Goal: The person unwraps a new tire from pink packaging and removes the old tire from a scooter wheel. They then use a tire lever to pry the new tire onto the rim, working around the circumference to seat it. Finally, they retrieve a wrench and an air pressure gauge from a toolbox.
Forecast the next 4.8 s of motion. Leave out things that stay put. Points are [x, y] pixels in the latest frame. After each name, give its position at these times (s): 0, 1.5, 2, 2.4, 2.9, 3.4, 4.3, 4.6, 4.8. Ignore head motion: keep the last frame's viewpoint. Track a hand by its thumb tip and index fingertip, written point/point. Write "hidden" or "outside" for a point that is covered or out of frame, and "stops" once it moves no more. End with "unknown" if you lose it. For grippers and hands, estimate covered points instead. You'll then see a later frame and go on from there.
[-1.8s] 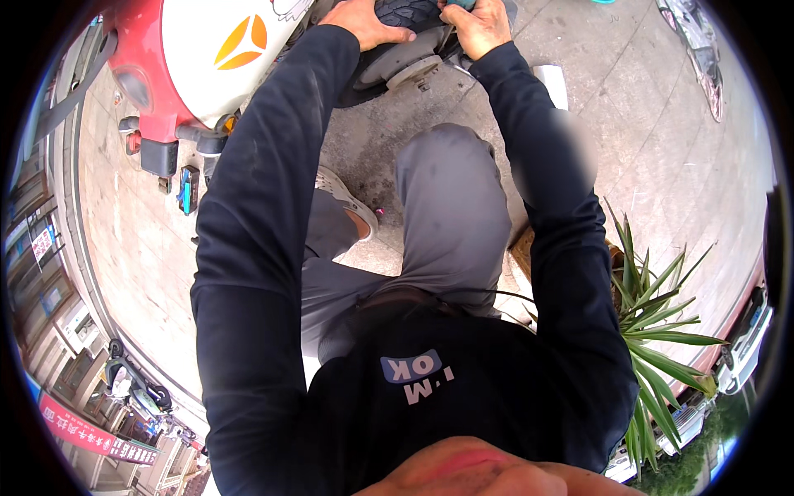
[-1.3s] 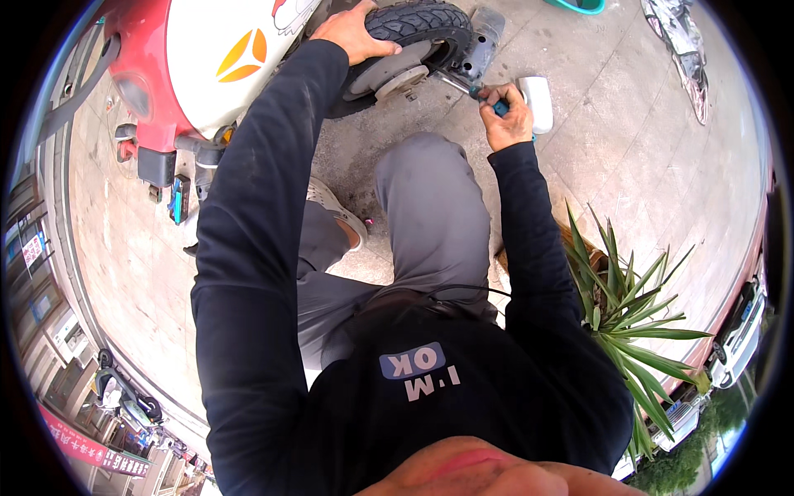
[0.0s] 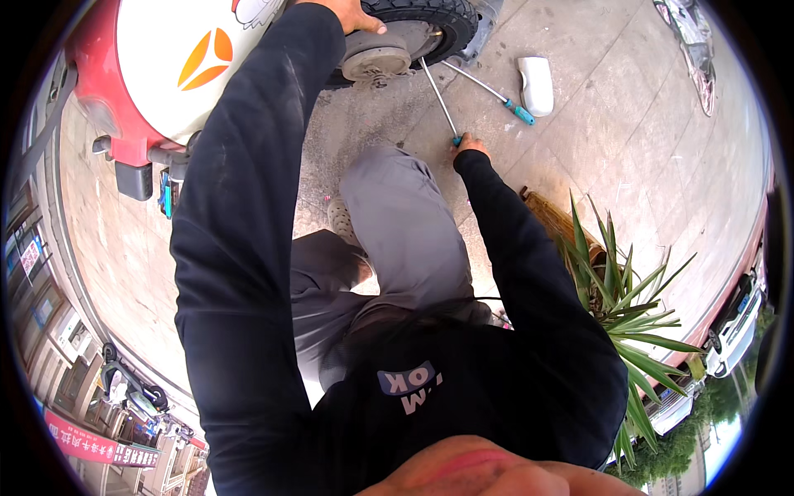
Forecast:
scooter wheel with black tire: [387, 40] [378, 30] [369, 34] [362, 41] [362, 41] [375, 43] [374, 39] [377, 34] [384, 36]
metal tire lever with teal handle: [491, 92] [500, 96] [478, 79] [391, 55] [377, 57] [398, 99] [329, 169] [323, 164] [334, 169]
left hand: [379, 26]/outside [382, 12]/outside [354, 38]/outside [327, 63]/[299, 20] [326, 84]/[282, 53] [333, 91]/[296, 51] [339, 70]/[315, 42] [342, 84]/[316, 37] [348, 89]/[317, 43]
right hand: [452, 148]/[465, 140] [518, 99]/[517, 97] [561, 99]/[534, 78] [447, 55]/[418, 45] [407, 36]/[388, 32] [387, 96]/[406, 113] [302, 199]/[315, 189] [297, 194]/[307, 188] [310, 199]/[318, 189]

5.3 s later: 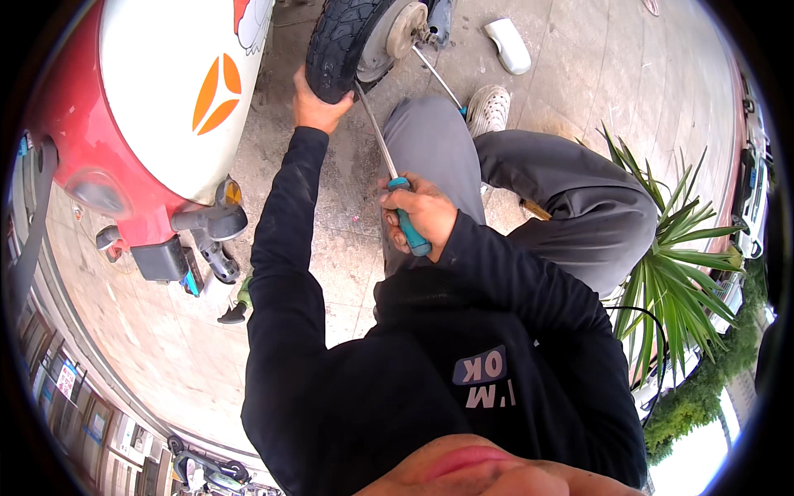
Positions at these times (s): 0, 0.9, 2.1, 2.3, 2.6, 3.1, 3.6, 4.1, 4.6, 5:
scooter wheel with black tire: [372, 32] [365, 34] [348, 42] [346, 45] [352, 36] [368, 23] [367, 24] [371, 25] [365, 30] [360, 31]
metal tire lever with teal handle: [392, 171] [438, 95] [382, 62] [379, 63] [407, 56] [452, 63] [469, 30] [441, 14] [430, 25] [478, 94]
left hand: [353, 93]/[307, 63] [350, 87]/[307, 62] [343, 87]/[300, 64] [343, 89]/[301, 65] [341, 89]/[300, 66] [347, 82]/[307, 64] [347, 79]/[308, 70] [350, 64]/[291, 42] [333, 38]/[303, 17] [325, 30]/[298, 14]
right hand: [389, 199]/[384, 187] [452, 146]/[459, 133] [392, 95]/[398, 84] [391, 102]/[394, 78] [434, 96]/[434, 74] [497, 119]/[497, 98] [552, 62]/[535, 40] [515, 23]/[503, 15] [496, 37]/[489, 24] [551, 131]/[551, 107]

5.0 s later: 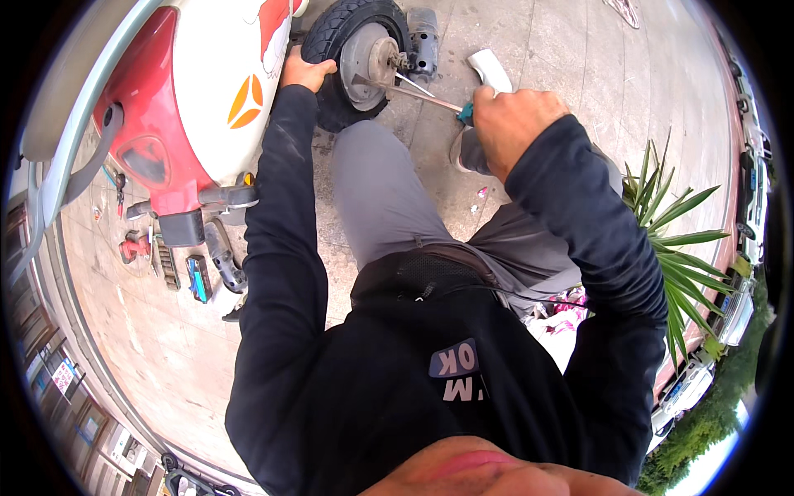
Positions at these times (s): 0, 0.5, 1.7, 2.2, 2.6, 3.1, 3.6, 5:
scooter wheel with black tire: [357, 64] [354, 64] [347, 68] [342, 72] [348, 67] [358, 67] [357, 66] [363, 63]
metal tire lever with teal handle: [434, 100] [414, 112] [357, 88] [375, 82] [408, 72] [405, 50] [401, 20] [366, 104]
left hand: [329, 64]/[308, 50] [328, 64]/[305, 48] [311, 75]/[302, 55] [311, 77]/[296, 62] [316, 76]/[297, 61] [330, 71]/[305, 62] [334, 49]/[303, 32] [344, 39]/[308, 30]
right hand: [498, 123]/[494, 103] [427, 162]/[434, 165] [360, 131]/[363, 135] [381, 116]/[389, 110] [441, 111]/[442, 93] [478, 3]/[484, 6] [445, 15]/[453, 13] [351, 138]/[354, 139]

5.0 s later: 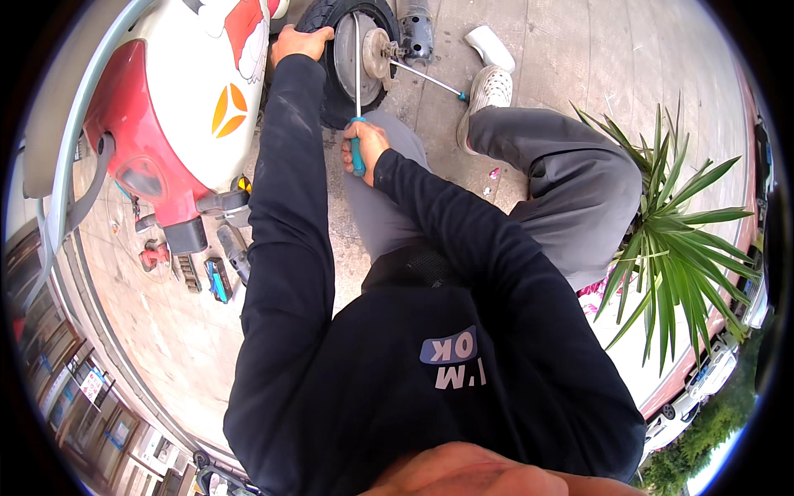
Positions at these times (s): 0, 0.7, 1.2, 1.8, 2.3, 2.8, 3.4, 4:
scooter wheel with black tire: [351, 56] [348, 57] [347, 55] [348, 58] [348, 61] [343, 64] [346, 59] [346, 75]
metal tire lever with teal handle: [357, 97] [370, 64] [364, 75] [420, 18] [422, 10] [425, 2] [425, 0] [416, 23]
left hand: [327, 35]/[292, 31] [323, 34]/[284, 28] [320, 36]/[287, 30] [325, 38]/[287, 32] [321, 52]/[285, 43] [319, 107]/[297, 99] [320, 100]/[302, 94] [321, 61]/[300, 44]
right hand: [346, 133]/[349, 133] [367, 107]/[384, 91] [366, 132]/[379, 100] [479, 49]/[447, 26] outside [508, 13]/outside [502, 15]/outside [493, 22]/[457, 9]

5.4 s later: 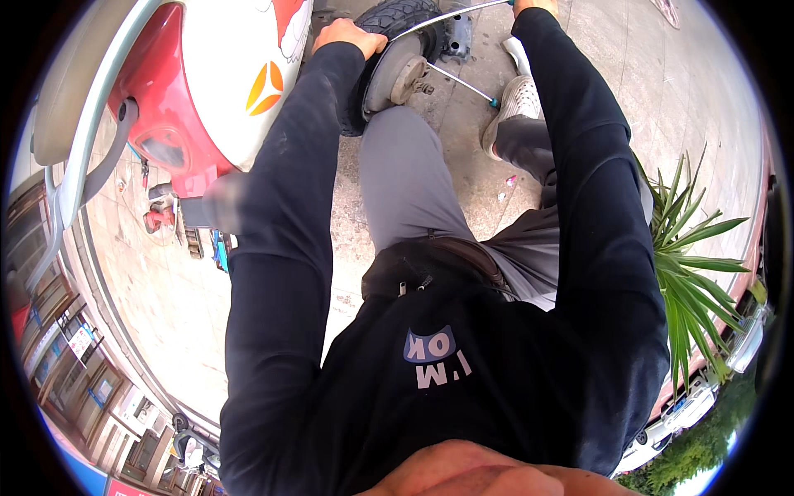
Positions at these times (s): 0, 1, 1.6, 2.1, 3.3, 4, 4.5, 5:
metal tire lever with teal handle: [462, 11] [421, 109] [404, 92] [383, 79] [454, 51] hidden hidden [553, 39]
left hand: [380, 42]/[358, 35] [383, 15]/[365, 13] [386, 8]/[369, 7] [386, 5]/[370, 3] [377, 8]/[358, 6] [368, 18]/[346, 16] [371, 33]/[345, 26] [371, 24]/[343, 12]
right hand: outside [423, 122]/[414, 146] [389, 116]/[391, 127] [363, 102]/[361, 114] [481, 86]/[484, 70] outside unknown

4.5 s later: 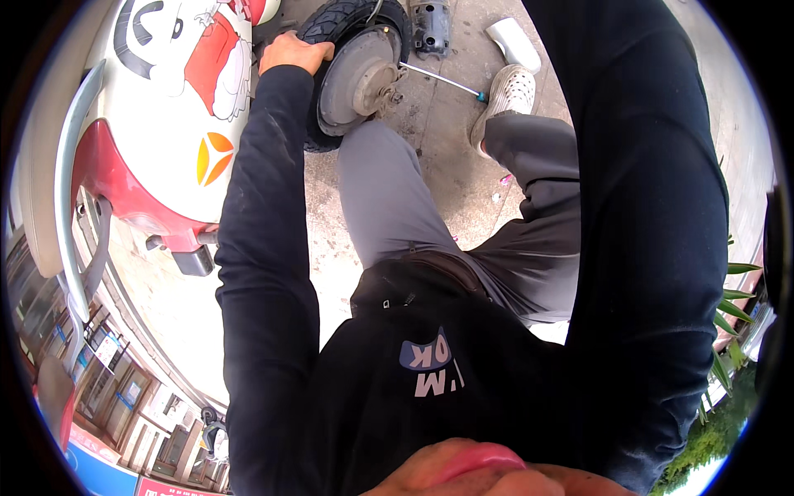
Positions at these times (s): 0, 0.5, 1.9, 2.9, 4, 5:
scooter wheel with black tire: [354, 74] [351, 70] [321, 89] [317, 102] [320, 98] hidden
metal tire lever with teal handle: hidden [544, 26] hidden hidden hidden [472, 106]
left hand: [326, 50]/[300, 45] [325, 39]/[296, 29] [315, 104]/[288, 78] [341, 155]/[314, 150] [294, 154]/[262, 152] [331, 421]/[335, 421]

